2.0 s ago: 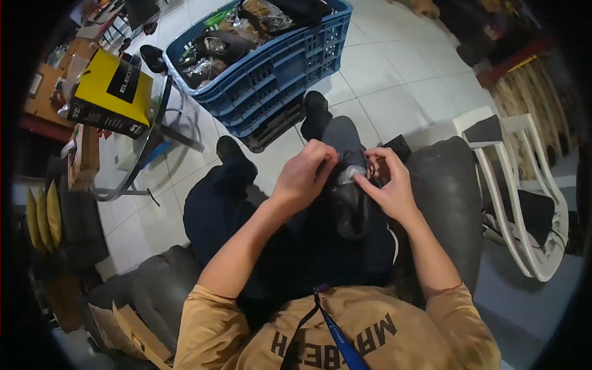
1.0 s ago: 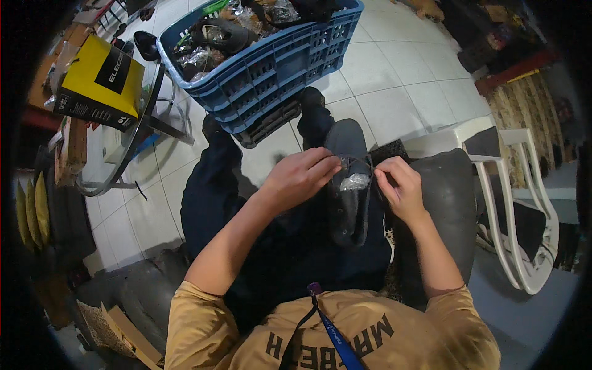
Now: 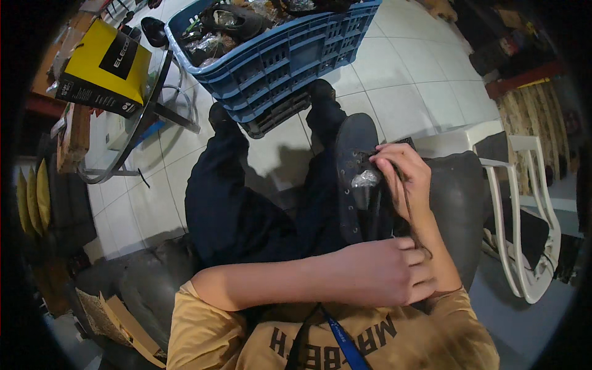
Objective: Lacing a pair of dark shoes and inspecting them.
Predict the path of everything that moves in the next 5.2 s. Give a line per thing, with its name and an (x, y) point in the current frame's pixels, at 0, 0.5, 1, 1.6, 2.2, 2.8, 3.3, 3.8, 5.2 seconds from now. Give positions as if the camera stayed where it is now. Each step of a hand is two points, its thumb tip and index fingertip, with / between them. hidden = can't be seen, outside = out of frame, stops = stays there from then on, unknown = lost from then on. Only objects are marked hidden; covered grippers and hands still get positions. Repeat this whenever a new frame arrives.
dark gray shoe: (359, 179) (364, 179) (360, 179) (366, 141) (364, 178) stops
dark brown shoelace: (396, 180) (390, 152) (374, 159) (382, 157) (371, 152) (374, 149) (373, 147) (373, 154) (375, 149)
left hand: (412, 286)/(420, 272) (359, 169)/(359, 161) (357, 168)/(359, 160) (356, 163)/(357, 156) (356, 158)/(356, 153) (367, 150)/(367, 148) (342, 160)/(348, 151) (352, 169)/(352, 158) (367, 151)/(368, 149)
right hand: (376, 161)/(377, 155) (419, 119)/(411, 115) (385, 173)/(395, 170) (271, 176)/(284, 154) (384, 165)/(386, 157) (371, 163)/(373, 152) (391, 163)/(385, 154) (388, 173)/(389, 166) (377, 156)/(386, 129)

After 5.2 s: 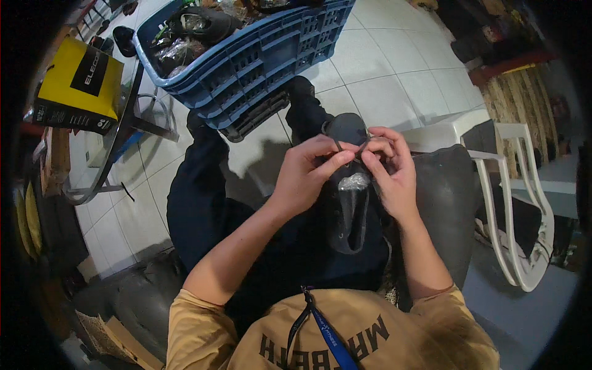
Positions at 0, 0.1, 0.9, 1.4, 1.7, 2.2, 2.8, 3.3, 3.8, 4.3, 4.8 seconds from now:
dark brown shoelace: (359, 151) (355, 146) (360, 149) (360, 147) (360, 148) (362, 149) (361, 155) (366, 153) (372, 181) (370, 159) (405, 136)
left hand: (350, 154)/(351, 151) (349, 151)/(351, 148) (353, 157)/(351, 151) (353, 151)/(347, 143) (352, 151)/(345, 144) (351, 154)/(344, 144) (354, 159)/(356, 148) (352, 158)/(355, 148) (355, 157)/(355, 149) (358, 159)/(356, 153) (361, 161)/(358, 155)
right hand: (361, 158)/(370, 129) (359, 152)/(369, 124) (370, 147)/(379, 122) (371, 149)/(384, 125) (370, 145)/(382, 125) (371, 148)/(384, 131) (372, 167)/(389, 149) (371, 160)/(377, 128) (386, 229)/(391, 213) (395, 149)/(381, 128) (490, 105)/(485, 90)

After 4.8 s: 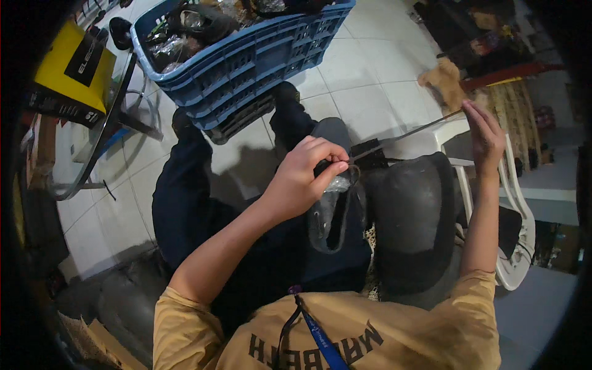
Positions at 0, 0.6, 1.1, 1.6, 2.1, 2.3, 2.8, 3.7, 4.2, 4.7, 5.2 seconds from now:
dark brown shoelace: (387, 142) (357, 183) (347, 156) (340, 156) (339, 156) (345, 162) (342, 158) (340, 168) (348, 165) (344, 161) (340, 159)
left hand: (344, 166)/(341, 160) (336, 173)/(342, 165) (335, 173)/(337, 165) (337, 172)/(338, 161) (339, 169)/(341, 158) (339, 169)/(340, 159) (336, 163)/(336, 154) (341, 171)/(341, 165) (338, 173)/(339, 165) (335, 166)/(334, 160) (334, 158)/(332, 156)
right hand: (469, 114)/(465, 100) (394, 130)/(391, 120) (346, 159)/(355, 159) (344, 150)/(341, 156) (344, 144)/(334, 139) (339, 146)/(336, 144) (355, 162)/(354, 143) (355, 208)/(344, 197) (349, 143)/(344, 133) (349, 140)/(353, 120) (336, 200)/(323, 189)

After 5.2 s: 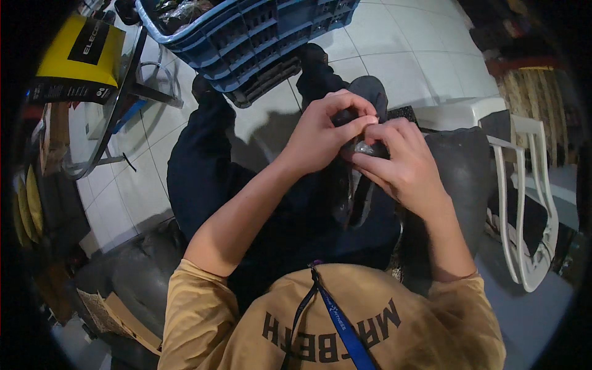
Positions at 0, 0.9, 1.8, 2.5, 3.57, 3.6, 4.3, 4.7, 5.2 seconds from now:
dark brown shoelace: (377, 122) (379, 145) (373, 138) (397, 180) (387, 118) (386, 120) (385, 139) (436, 170) (466, 175)
left hand: (371, 121)/(368, 118) (370, 122)/(368, 115) (371, 120)/(373, 117) (376, 123)/(377, 118) (377, 135)/(367, 126) (376, 135)/(367, 127) (373, 124)/(367, 118) (381, 122)/(373, 117) (369, 128)/(361, 123)
right hand: (372, 168)/(358, 155) (390, 117)/(389, 105) (383, 167)/(369, 155) (395, 155)/(390, 149) (462, 74)/(454, 63) (459, 82)/(454, 73) (411, 181)/(401, 172) (492, 246)/(478, 255) (541, 258)/(539, 228)

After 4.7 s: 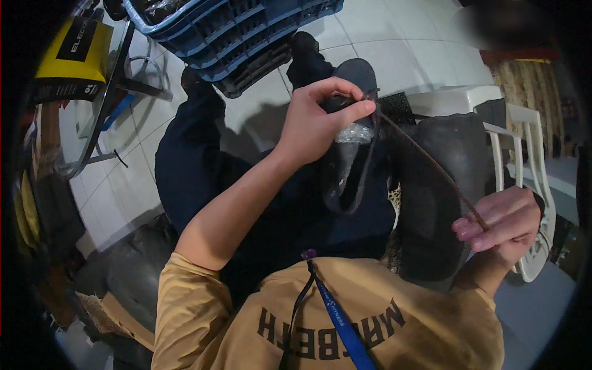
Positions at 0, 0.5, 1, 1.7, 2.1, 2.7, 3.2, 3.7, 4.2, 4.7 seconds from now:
dark brown shoelace: (426, 155) (458, 160) (377, 115) (369, 115) (365, 110) (363, 105) (332, 91) (283, 92) (368, 106) (362, 107)
left hand: (366, 107)/(358, 103) (353, 113)/(345, 109) (359, 116)/(353, 109) (358, 119)/(360, 108) (355, 116)/(355, 106) (353, 110)/(353, 99) (286, 78)/(273, 63) (176, 83)/(171, 72) (344, 107)/(354, 95) (349, 107)/(352, 96)
right hand: (489, 234)/(474, 244) (541, 247)/(538, 216) (398, 133)/(397, 124) (375, 118)/(380, 114) (373, 119)/(378, 118) (367, 114)/(370, 99) (365, 116)/(368, 97) (364, 119)/(368, 96) (387, 112)/(384, 99) (364, 117)/(369, 94)

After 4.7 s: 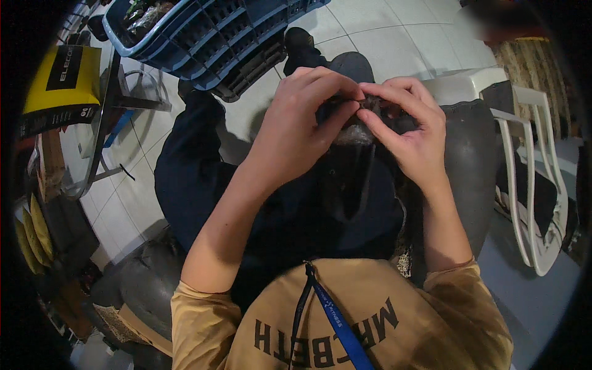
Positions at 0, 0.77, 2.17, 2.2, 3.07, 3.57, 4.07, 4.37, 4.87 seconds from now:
dark brown shoelace: (364, 103) (369, 106) (372, 90) (375, 91) (370, 93) (374, 83) (368, 86) (373, 105) (371, 114)
left hand: (349, 104)/(352, 92) (343, 109)/(352, 86) (354, 113)/(364, 93) (355, 111)/(365, 90) (350, 114)/(356, 91) (354, 116)/(362, 100) (361, 121)/(362, 97) (362, 115)/(370, 92) (355, 120)/(365, 101)
right hand: (367, 113)/(369, 88) (370, 118)/(371, 88) (371, 91)/(392, 47) (369, 99)/(390, 52) (375, 111)/(378, 78) (377, 87)/(382, 59) (376, 89)/(386, 59) (379, 118)/(387, 90) (382, 120)/(390, 98)

